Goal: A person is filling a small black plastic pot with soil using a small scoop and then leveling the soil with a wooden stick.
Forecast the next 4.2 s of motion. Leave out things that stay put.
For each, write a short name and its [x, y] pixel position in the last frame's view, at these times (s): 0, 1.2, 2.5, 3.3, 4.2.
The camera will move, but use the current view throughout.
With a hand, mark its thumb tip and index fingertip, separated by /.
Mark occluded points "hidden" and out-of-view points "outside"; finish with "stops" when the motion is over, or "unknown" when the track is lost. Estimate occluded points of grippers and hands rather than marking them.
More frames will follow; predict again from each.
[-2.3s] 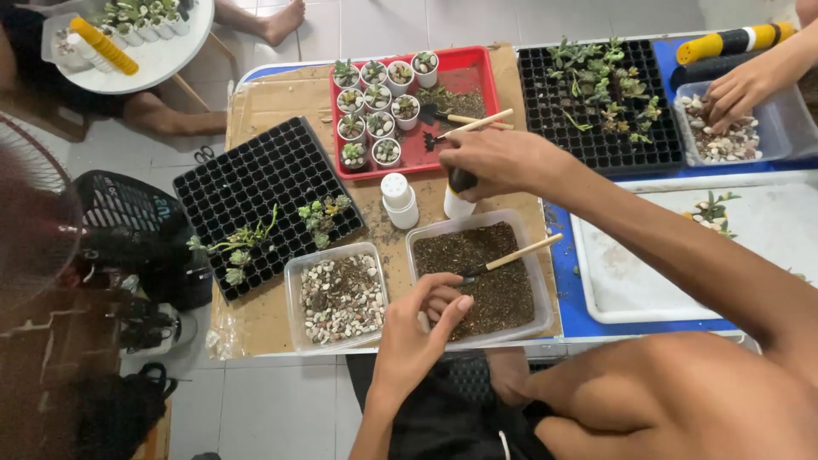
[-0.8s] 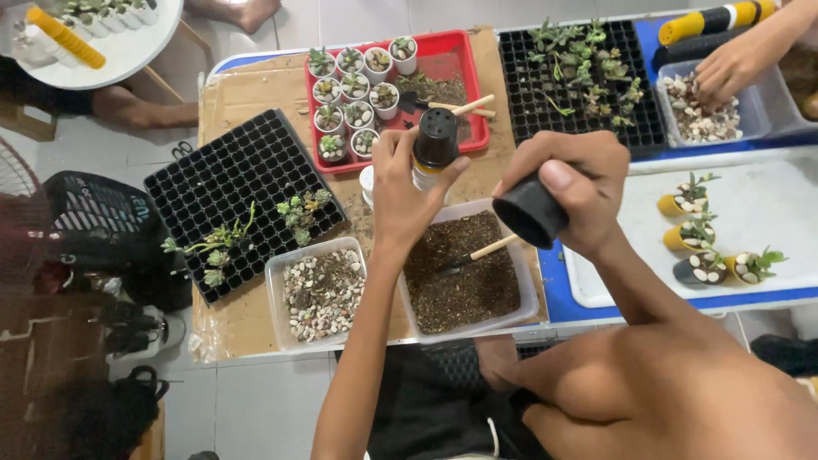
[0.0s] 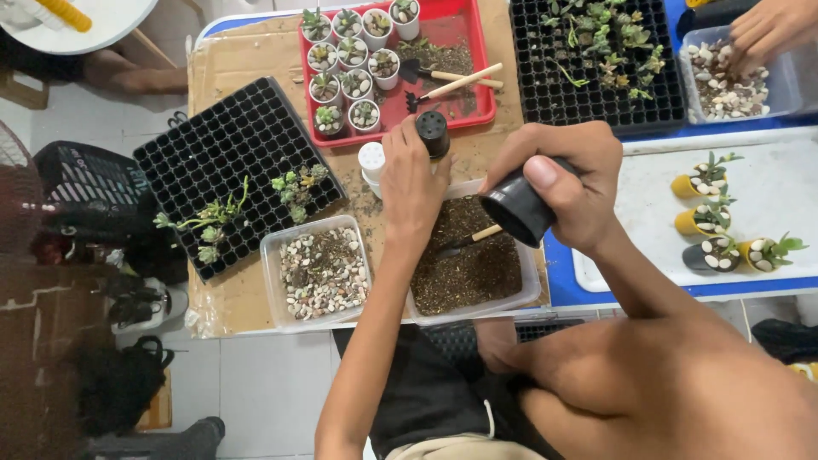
small black plastic pot: [521, 204] [350, 296] [365, 296] [387, 287] [385, 287]
small black scoop with wooden handle: [488, 231] [469, 250] [487, 233] [482, 239] [487, 274]
stack of black, yellow and white pots: [432, 143] [403, 173] stops
left hand: [452, 160]/[415, 123] [377, 307]/[336, 277] [388, 311]/[354, 279] [407, 305]/[375, 271] [406, 303]/[376, 269]
right hand: [528, 159]/[479, 186] [459, 253]/[461, 242] [478, 238]/[481, 236] [484, 243]/[488, 242] [477, 271]/[481, 273]

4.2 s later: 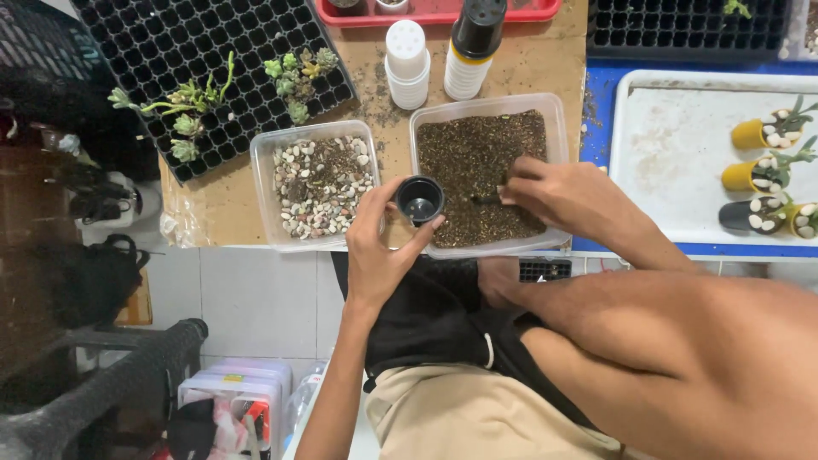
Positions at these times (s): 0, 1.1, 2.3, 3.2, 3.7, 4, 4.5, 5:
small black plastic pot: [419, 199] [415, 204] [415, 205] [418, 205] [418, 207] [419, 210] stops
small black scoop with wooden handle: [527, 198] [519, 161] [584, 101] [535, 171] [540, 152] [565, 136] stops
left hand: [441, 221]/[411, 177] [437, 225]/[405, 181] [436, 227]/[407, 186] [440, 226]/[410, 182] [441, 228]/[410, 184] [445, 230]/[410, 186] [441, 238]/[405, 193] [439, 236]/[405, 193]
right hand: [517, 193]/[520, 196] [522, 161]/[529, 165] [582, 97]/[602, 106] [528, 171]/[536, 171] [540, 150]/[542, 141] [470, 175]/[476, 164] [465, 170]/[473, 162] [463, 172]/[475, 161]

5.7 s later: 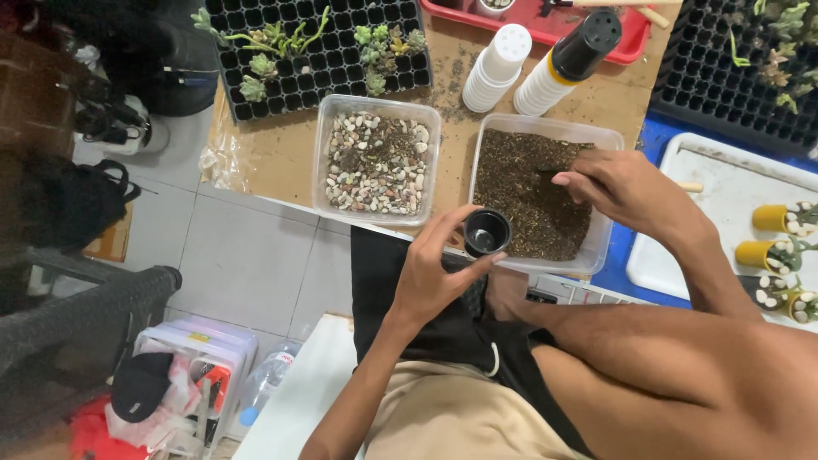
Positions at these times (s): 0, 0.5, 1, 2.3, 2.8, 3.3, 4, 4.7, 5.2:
small black plastic pot: [486, 233] [490, 236] [487, 238] [482, 235] [483, 235] [498, 220] [533, 210] [553, 209] [551, 209]
small black scoop with wooden handle: [613, 180] [603, 179] [603, 181] [590, 182] [570, 202] [598, 187] [597, 199] [621, 219] [626, 207]
left hand: [498, 260]/[480, 208] [500, 264]/[485, 212] [498, 265]/[483, 213] [494, 263]/[477, 211] [499, 260]/[482, 210] [497, 247]/[498, 196] [523, 234]/[529, 186] [551, 233]/[548, 184] [550, 232]/[547, 184]
right hand: [564, 183]/[579, 190] [595, 195]/[606, 194] [645, 170]/[616, 159] [592, 182]/[596, 177] [548, 201]/[552, 202] [610, 194]/[607, 187] [622, 218]/[614, 175] [610, 225]/[619, 225] [618, 208]/[629, 207]

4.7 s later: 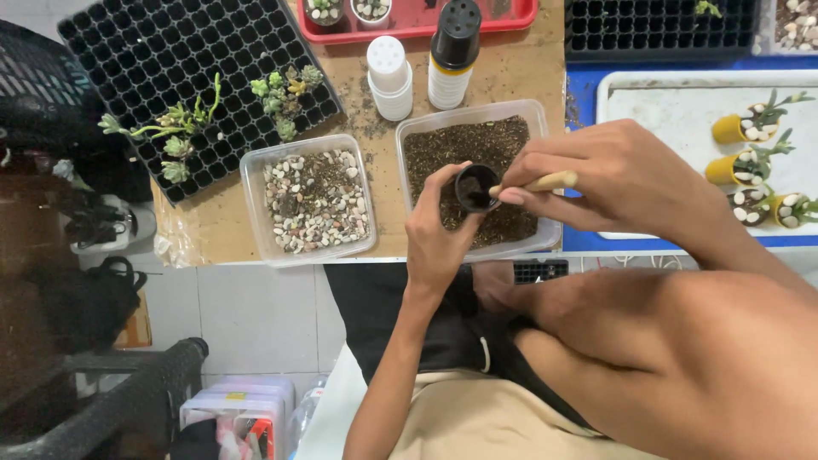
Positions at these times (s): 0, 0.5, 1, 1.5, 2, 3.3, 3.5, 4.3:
small black plastic pot: [477, 188] [476, 188] [442, 187] [439, 187] [457, 192] [453, 195] [460, 194] [432, 192]
small black scoop with wooden handle: [521, 188] [521, 175] [546, 183] [559, 191] [525, 182] [565, 175] [538, 182] [561, 199]
left hand: [485, 210]/[461, 166] [485, 209]/[461, 166] [463, 204]/[428, 167] [455, 204]/[428, 162] [463, 213]/[446, 167] [461, 214]/[444, 171] [462, 216]/[447, 170] [451, 208]/[422, 169]
right hand: [515, 196]/[523, 193] [514, 178]/[526, 173] [562, 184]/[555, 172] [585, 185]/[568, 184] [596, 193]/[582, 181] [595, 167]/[589, 167] [557, 182]/[552, 174] [583, 182]/[566, 190]

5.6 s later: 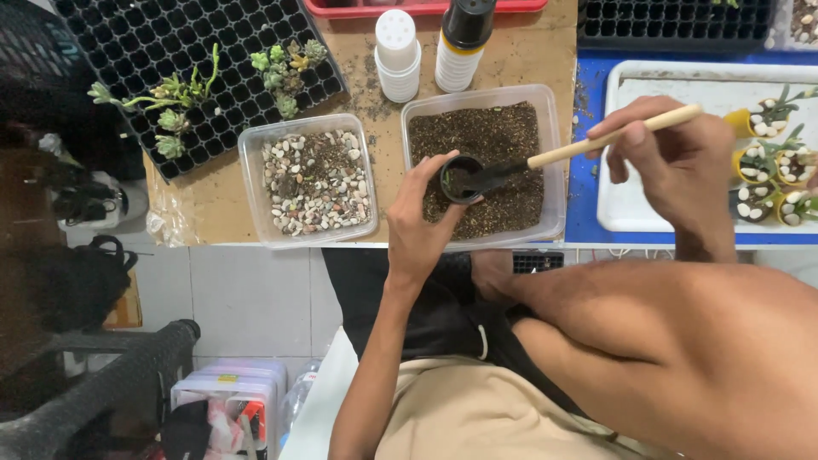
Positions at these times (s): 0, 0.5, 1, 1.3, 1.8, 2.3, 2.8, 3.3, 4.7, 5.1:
small black plastic pot: [461, 179] [448, 175] [443, 171] [473, 175] [449, 169] [445, 168] [451, 174] [447, 177] [459, 176] [456, 176]
small black scoop with wooden handle: [569, 151] [526, 184] [574, 161] [555, 175] [596, 140] [535, 198] [589, 167] [608, 157] [540, 179] [543, 182]
left hand: [473, 202]/[450, 155] [459, 197]/[437, 152] [458, 189]/[432, 148] [475, 197]/[467, 151] [469, 191]/[437, 145] [467, 189]/[433, 142] [454, 196]/[446, 147] [456, 196]/[438, 151] [470, 188]/[455, 146] [463, 195]/[448, 151]
right hand: [623, 131]/[603, 128] [585, 168]/[580, 153] [621, 164]/[605, 160] [559, 353]/[543, 345] [625, 157]/[625, 143] [580, 191]/[566, 184] [625, 173]/[609, 165] [666, 159]/[653, 154] [579, 191]/[572, 178] [584, 194]/[576, 182]

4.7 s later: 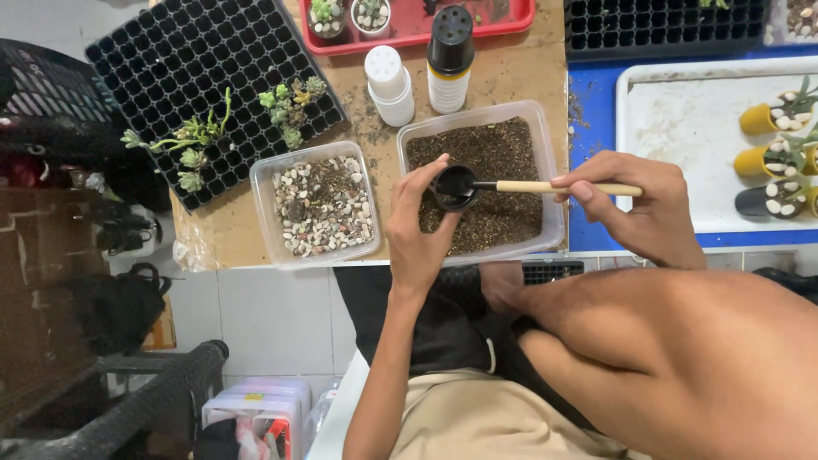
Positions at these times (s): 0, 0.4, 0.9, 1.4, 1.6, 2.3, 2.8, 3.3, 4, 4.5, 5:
small black plastic pot: [454, 188] [451, 188] [456, 189] [454, 192] [452, 194] [426, 208] [419, 205] [419, 206] [420, 210] [438, 209] [441, 209]
small black scoop with wooden handle: [532, 187] [531, 190] [541, 185] [572, 180] [576, 183] [495, 193] [514, 214] [507, 206] [503, 215] [496, 208] [496, 208]
left hand: [466, 199]/[446, 160] [461, 206]/[441, 165] [462, 209]/[445, 165] [463, 211]/[444, 168] [465, 211]/[443, 171] [448, 227]/[412, 189] [442, 224]/[406, 189] [445, 223]/[405, 188] [445, 224]/[407, 191] [454, 230]/[420, 192] [459, 232]/[428, 193]
right hand: [571, 196]/[563, 184] [571, 199]/[562, 188] [553, 351]/[531, 348] [552, 351]/[543, 349] [550, 349]/[541, 351] [546, 355]/[536, 348] [522, 326]/[496, 303] [488, 209]/[490, 198] [462, 220]/[462, 214] [466, 177]/[450, 171] [501, 194]/[497, 178]

